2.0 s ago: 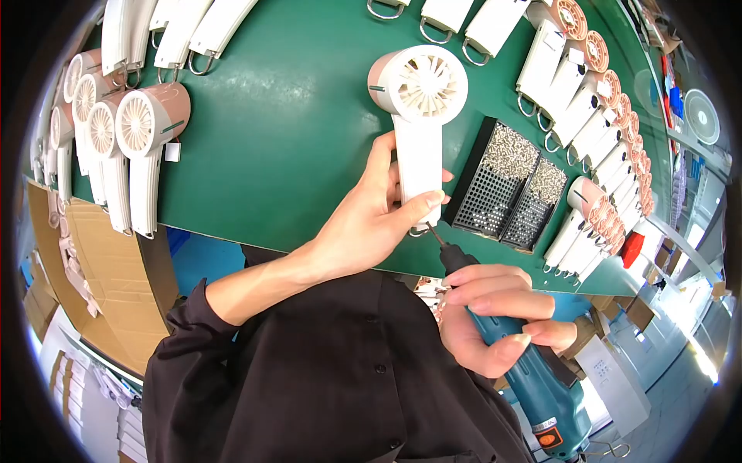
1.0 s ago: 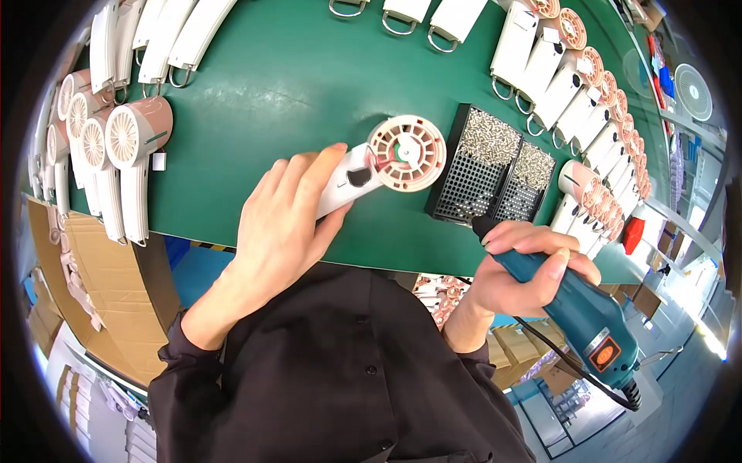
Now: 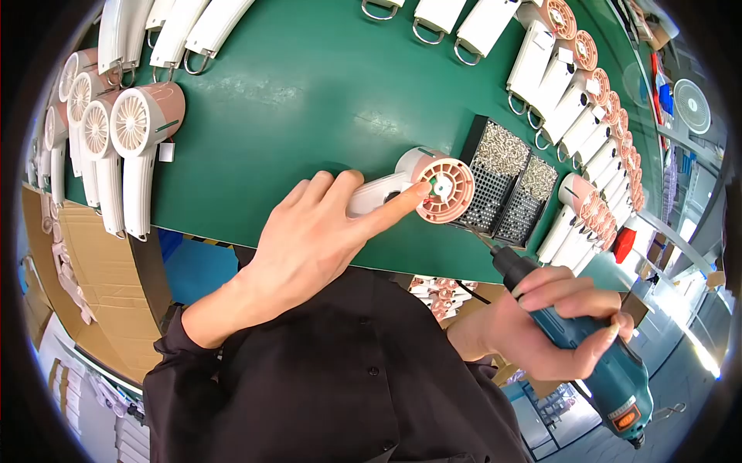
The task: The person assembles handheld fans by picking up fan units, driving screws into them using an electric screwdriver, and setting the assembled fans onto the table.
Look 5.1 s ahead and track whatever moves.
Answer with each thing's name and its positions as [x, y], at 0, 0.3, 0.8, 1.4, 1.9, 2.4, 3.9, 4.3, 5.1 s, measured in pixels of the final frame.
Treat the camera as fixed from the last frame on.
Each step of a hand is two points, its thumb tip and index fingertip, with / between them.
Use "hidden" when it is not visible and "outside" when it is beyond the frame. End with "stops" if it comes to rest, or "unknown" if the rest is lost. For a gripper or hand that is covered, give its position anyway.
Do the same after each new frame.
teal electric screwdriver: [568, 326] [552, 335] [543, 322] [544, 319] [556, 317] [563, 321] [526, 331] [534, 322] [563, 302]
left hand: [362, 221]/[417, 188] [353, 217]/[418, 187] [353, 219]/[413, 189] [352, 220]/[415, 186] [362, 227]/[431, 206] [365, 225]/[439, 205] [369, 227]/[428, 199] [371, 221]/[432, 189] [370, 223]/[416, 197]
right hand: [611, 349]/[632, 314] [595, 359]/[621, 318] [577, 339]/[597, 290] [581, 330]/[600, 285] [592, 321]/[608, 284] [605, 340]/[620, 299] [533, 309]/[545, 283] [530, 289]/[543, 270] [575, 273]/[588, 266]

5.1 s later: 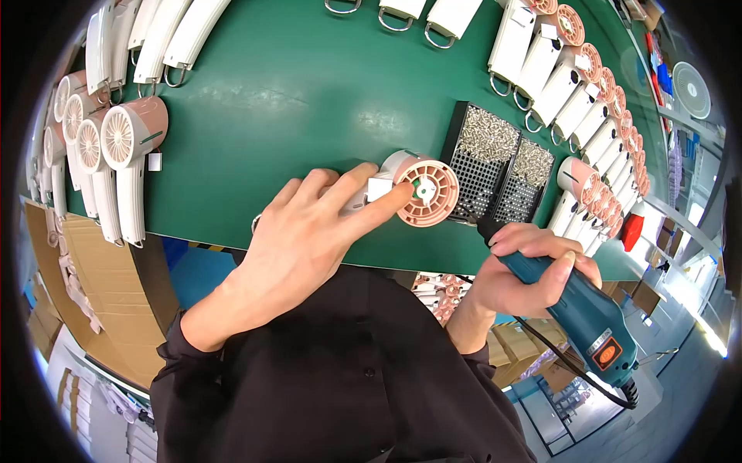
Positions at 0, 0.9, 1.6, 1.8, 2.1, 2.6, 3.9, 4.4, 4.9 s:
white and pink handheld fan: [373, 192] [366, 210] [366, 206] [368, 205] [366, 205] [375, 199] stops
teal electric screwdriver: [561, 295] [530, 335] [517, 308] [486, 313] [499, 315] [602, 312] [594, 317] [551, 356] [572, 274]
left hand: [350, 218]/[394, 189] [338, 241]/[393, 203] [337, 240]/[390, 200] [338, 238]/[385, 202] [339, 238]/[384, 203] [342, 230]/[404, 195] [356, 223]/[414, 187] [351, 220]/[414, 185] [346, 227]/[410, 185]
right hand: [572, 262]/[587, 254] [584, 370]/[620, 316] [569, 321]/[589, 263] [479, 266]/[496, 228] [468, 264]/[508, 231] [623, 294]/[636, 280] [618, 314]/[626, 296] [571, 364]/[608, 328] [583, 237]/[582, 220]

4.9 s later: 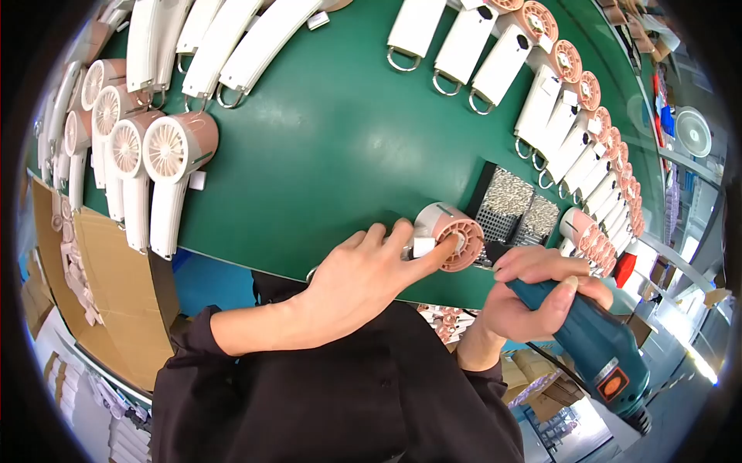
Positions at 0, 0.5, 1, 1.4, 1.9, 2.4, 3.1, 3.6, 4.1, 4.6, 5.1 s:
white and pink handheld fan: [417, 242] [420, 239] [371, 230] [254, 192] [263, 185] [313, 182] [620, 309] [596, 281] [600, 274] stops
teal electric screwdriver: [568, 318] [574, 329] [584, 377] [469, 262] [404, 241] stops
left hand: [385, 266]/[446, 237] [393, 266]/[448, 239] [355, 278]/[393, 230] [273, 240]/[227, 168] [280, 233]/[232, 158] [312, 227]/[300, 187] [354, 253]/[354, 247] [368, 252]/[370, 252] [370, 256]/[372, 250] [364, 265]/[368, 258] [349, 264]/[361, 246]
right hand: [578, 295]/[579, 281] [554, 277]/[564, 278] [609, 385]/[621, 345] [494, 272]/[472, 236] [463, 275]/[395, 236] [323, 298]/[356, 235] [612, 306]/[607, 309] [590, 283]/[589, 284] [594, 280]/[593, 278] [633, 274]/[640, 274] outside

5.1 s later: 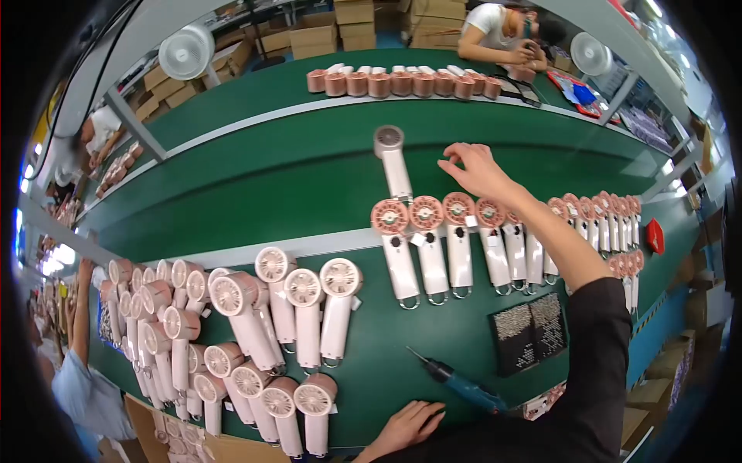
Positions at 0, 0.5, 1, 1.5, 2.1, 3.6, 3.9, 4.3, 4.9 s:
white and pink handheld fan: [393, 160] [397, 148] [393, 290] [385, 397] [378, 389] [372, 387] stops
left hand: [440, 415]/[441, 403] [438, 414]/[437, 402] outside unknown
right hand: [444, 165]/[449, 157] [396, 166]/[415, 159] [408, 310]/[416, 279] [394, 416]/[400, 390] [385, 413]/[388, 390] [410, 409]/[411, 401] stops

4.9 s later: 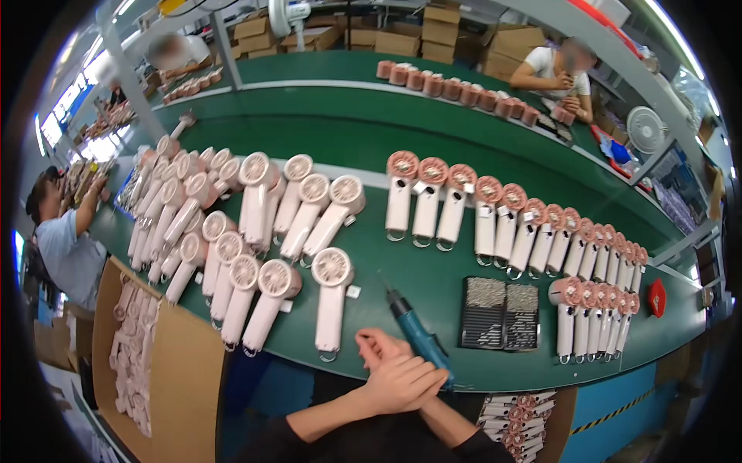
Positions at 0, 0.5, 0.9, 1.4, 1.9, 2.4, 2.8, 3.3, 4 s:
left hand: [437, 380]/[441, 372] [415, 392]/[419, 381] [411, 392]/[417, 384] [411, 389]/[416, 382] [337, 275]/[348, 234] [361, 355]/[377, 337] [300, 338]/[309, 335] [251, 293]/[242, 257] [352, 294]/[357, 276]
right hand: [357, 341]/[361, 331] [352, 345]/[355, 336] [350, 345]/[354, 335] [350, 344]/[353, 335] [352, 345]/[354, 339] [359, 344]/[361, 337] [354, 343]/[357, 336] [355, 343]/[359, 338] [384, 351]/[391, 343]

